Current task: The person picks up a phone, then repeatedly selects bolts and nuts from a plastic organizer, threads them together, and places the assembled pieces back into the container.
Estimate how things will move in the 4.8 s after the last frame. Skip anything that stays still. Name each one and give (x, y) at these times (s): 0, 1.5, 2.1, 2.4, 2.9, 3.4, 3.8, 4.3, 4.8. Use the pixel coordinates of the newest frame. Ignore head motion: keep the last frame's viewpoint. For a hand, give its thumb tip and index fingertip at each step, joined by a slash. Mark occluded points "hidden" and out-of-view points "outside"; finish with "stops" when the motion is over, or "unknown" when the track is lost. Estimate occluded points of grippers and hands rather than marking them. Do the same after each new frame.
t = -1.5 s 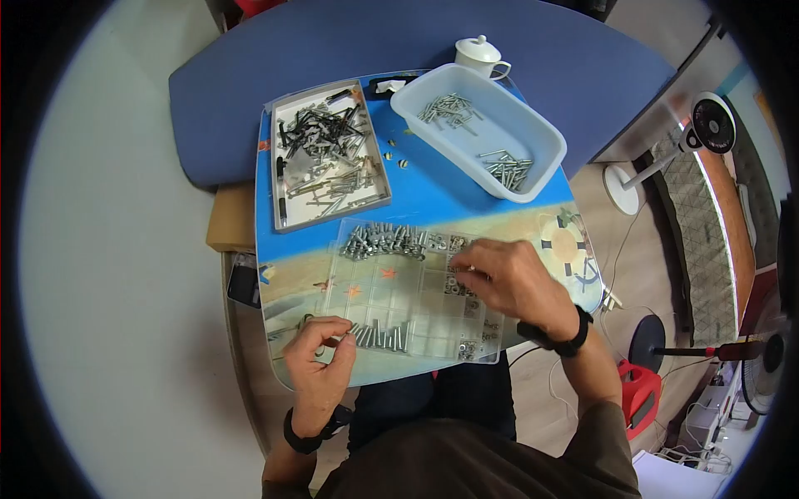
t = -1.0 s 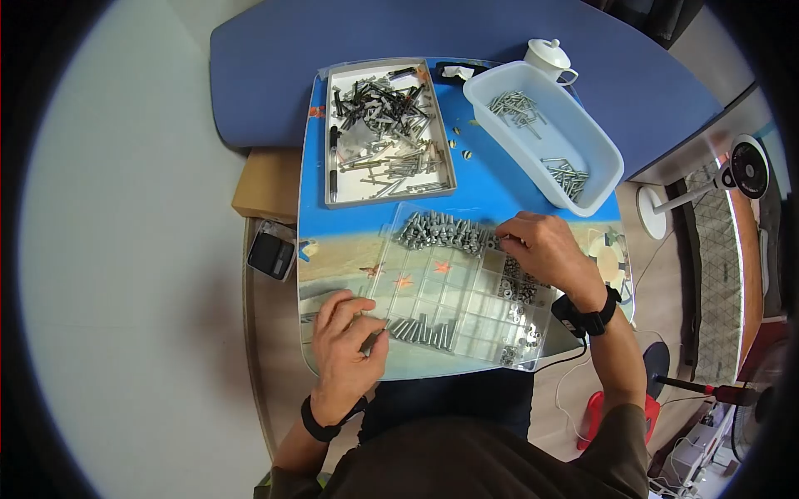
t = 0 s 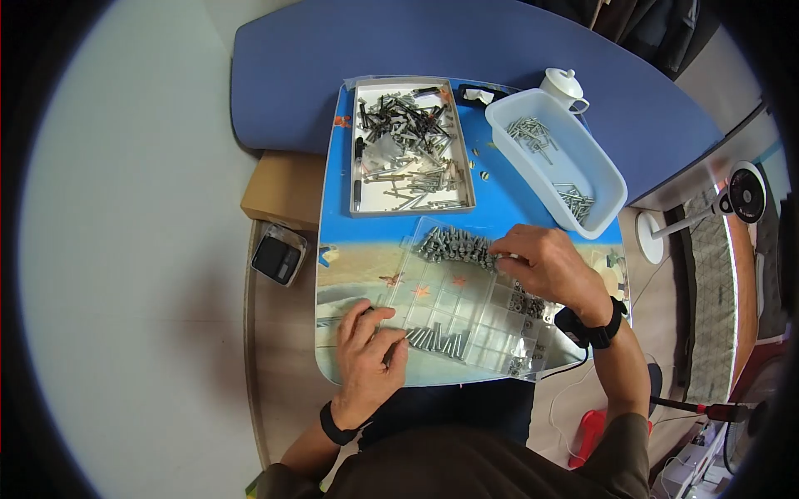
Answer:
silver hex bolt: hidden (448, 244) (484, 366) (508, 394) (513, 398) (507, 395) (514, 385) stops
small silver nut: hidden hidden (479, 379) (502, 403) (510, 401) (507, 396) (514, 385) stops
left hand: (401, 344)/(401, 337) (396, 347)/(391, 327) (464, 394)/(469, 373) (479, 407)/(488, 393) (497, 410)/(498, 392) (501, 402)/(502, 388) (505, 392)/(503, 379) (506, 390)/(502, 379) (511, 385)/(499, 385)
right hand: (506, 263)/(498, 250) (462, 255)/(458, 248) (485, 400)/(492, 402) (507, 425)/(516, 422) (524, 403)/(524, 374) (514, 398)/(511, 392) (527, 388)/(521, 379) (519, 390)/(519, 382) (519, 388)/(521, 381)

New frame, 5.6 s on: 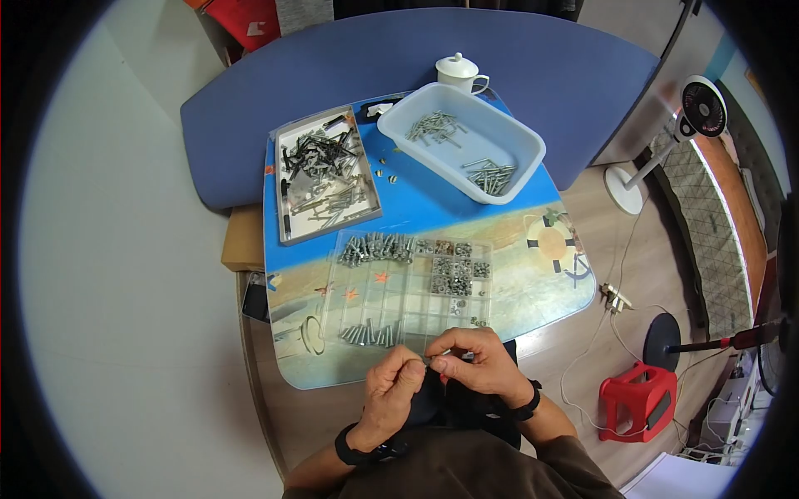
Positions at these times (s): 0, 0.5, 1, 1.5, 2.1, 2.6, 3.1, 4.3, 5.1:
silver hex bolt: (428, 361) (437, 354) (449, 349) (454, 349) (462, 353) (454, 351) (460, 355) (460, 349) (456, 341)
small silver nut: (429, 361) (436, 356) (445, 352) (455, 349) (467, 350) (462, 345) (469, 350) (472, 342) (466, 336)
left hand: (420, 359)/(419, 376) (418, 358)/(419, 373) (430, 355)/(428, 368) (435, 355)/(432, 366) (445, 360)/(442, 370) (437, 354)/(436, 365) unknown
right hand: (434, 368)/(429, 352) (441, 369)/(437, 332) (447, 356)/(445, 314) (457, 358)/(455, 315) (463, 358)/(464, 312) (467, 357)/(466, 318) (466, 354)/(468, 313) (473, 348)/(469, 336) (465, 342)/(461, 331)

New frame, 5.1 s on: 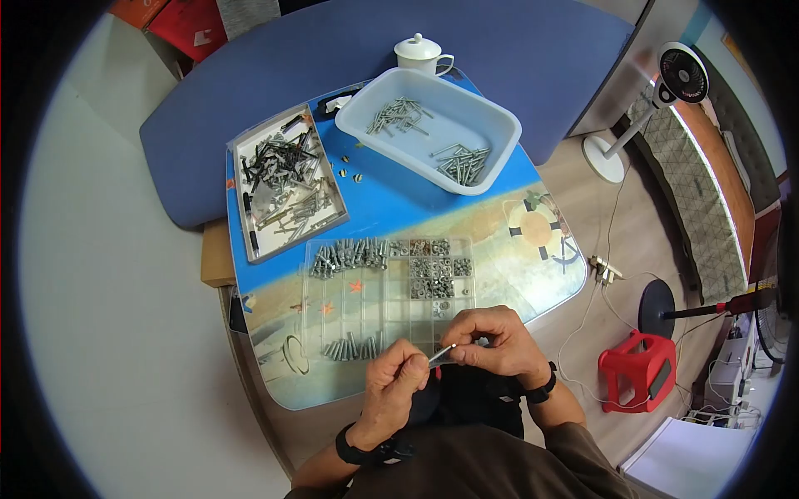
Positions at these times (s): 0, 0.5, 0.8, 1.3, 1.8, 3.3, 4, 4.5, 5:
silver hex bolt: (441, 353) (431, 352) (430, 349) (431, 344) (430, 347) (408, 349) (400, 398) (354, 368) (320, 342)
small silver nut: (452, 347) (440, 346) (437, 342) (442, 335) (437, 341) hidden (395, 402) (419, 366) (465, 277)
right hand: (451, 354)/(446, 341) (450, 349)/(449, 345) (444, 346)/(436, 335) (444, 341)/(435, 338) (440, 340)/(438, 344) (425, 364)/(404, 339) (403, 414)/(393, 399) (427, 367)/(424, 359) (466, 282)/(471, 275)

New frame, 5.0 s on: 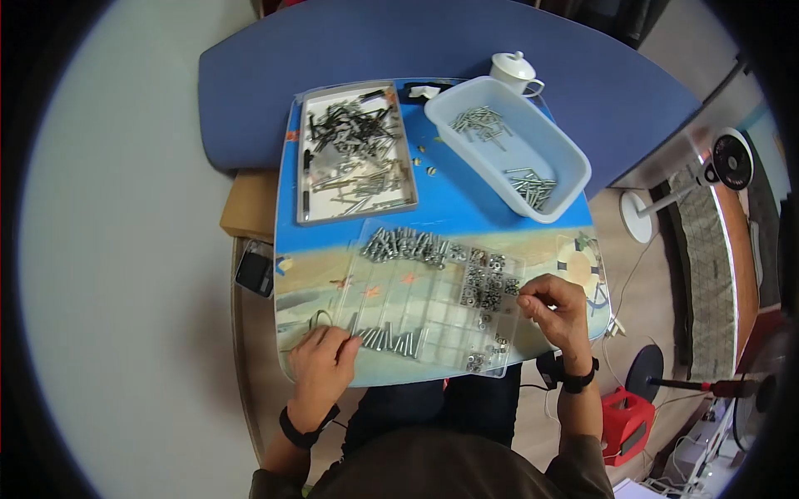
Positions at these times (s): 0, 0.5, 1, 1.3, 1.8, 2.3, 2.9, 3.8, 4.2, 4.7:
small silver nut: (519, 297) (512, 266) (461, 250) hidden hidden hidden hidden hidden hidden hidden
right hand: (520, 302)/(524, 297) (517, 272)/(514, 265) (471, 253)/(465, 247) (471, 248)/(462, 241) (418, 257)/(410, 239) (419, 253)/(407, 236) (409, 256)/(408, 240) (409, 252)/(404, 245) (409, 253)/(399, 243) (405, 262)/(399, 250)

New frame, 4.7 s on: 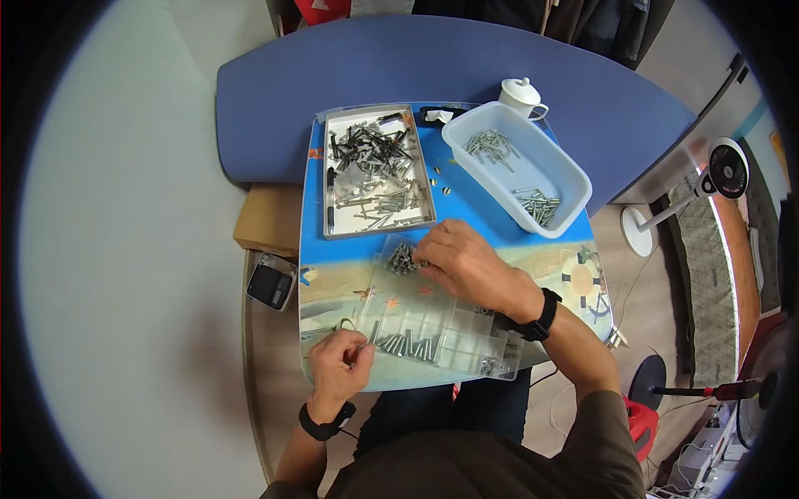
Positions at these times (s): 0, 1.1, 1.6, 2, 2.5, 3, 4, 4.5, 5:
silver hex bolt: (418, 264) (489, 383) (495, 374) (499, 373) (492, 378) (492, 372) (485, 364) (491, 363) (489, 358)
small silver nut: hidden (483, 389) (485, 376) (489, 375) (489, 379) (484, 370) (486, 364) (496, 364) (498, 358)
left hand: (368, 346)/(362, 344) (470, 394)/(475, 376) (475, 382)/(472, 369) (482, 377)/(481, 369) (479, 379)/(480, 373) (475, 365)/(470, 364) (472, 356)/(461, 366) (481, 355)/(467, 366) (475, 348)/(462, 360)
right hand: (428, 273)/(423, 262) (497, 398)/(505, 372) (491, 384)/(494, 373) (491, 380)/(492, 368) (493, 381)/(491, 377) (488, 381)/(492, 360) (498, 402)/(490, 394) (508, 383)/(501, 369) (503, 395)/(499, 382)

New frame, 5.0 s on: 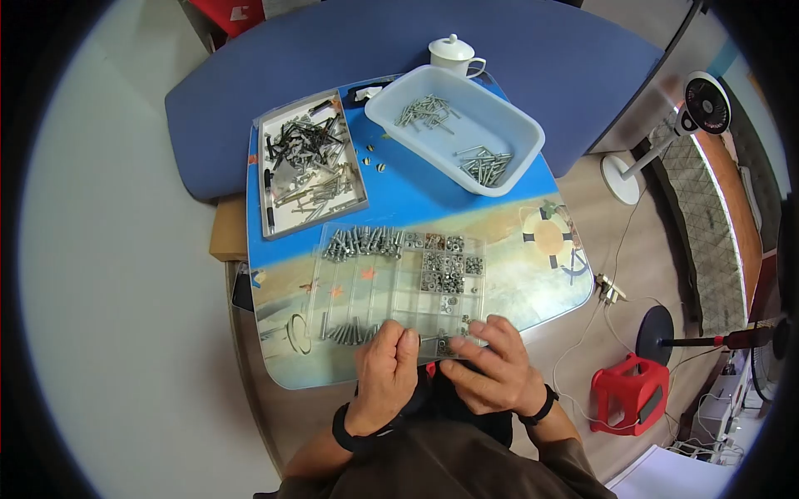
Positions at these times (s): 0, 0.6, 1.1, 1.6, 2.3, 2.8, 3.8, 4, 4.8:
silver hex bolt: (432, 339) (437, 342) (444, 343) (445, 345) (438, 341) (429, 337) (417, 326) (418, 323) (421, 330)
small silver nut: (442, 339) (450, 341) (453, 338) (459, 341) (453, 337) (442, 333) (430, 320) (432, 318) (432, 325)
left hand: (413, 330)/(403, 345) (420, 336)/(409, 350) (430, 343)/(420, 356) (426, 348)/(425, 359) (418, 338)/(423, 354) (410, 329)/(412, 353) (406, 332)/(414, 330) (409, 332)/(412, 328) (406, 330)/(407, 346)
right hand: (459, 378)/(444, 366) (454, 360)/(451, 330) (454, 341)/(450, 335) (456, 346)/(451, 339) (451, 341)/(446, 333) (441, 340)/(439, 328) (435, 326)/(429, 312) (435, 323)/(430, 308) (432, 335)/(431, 321)

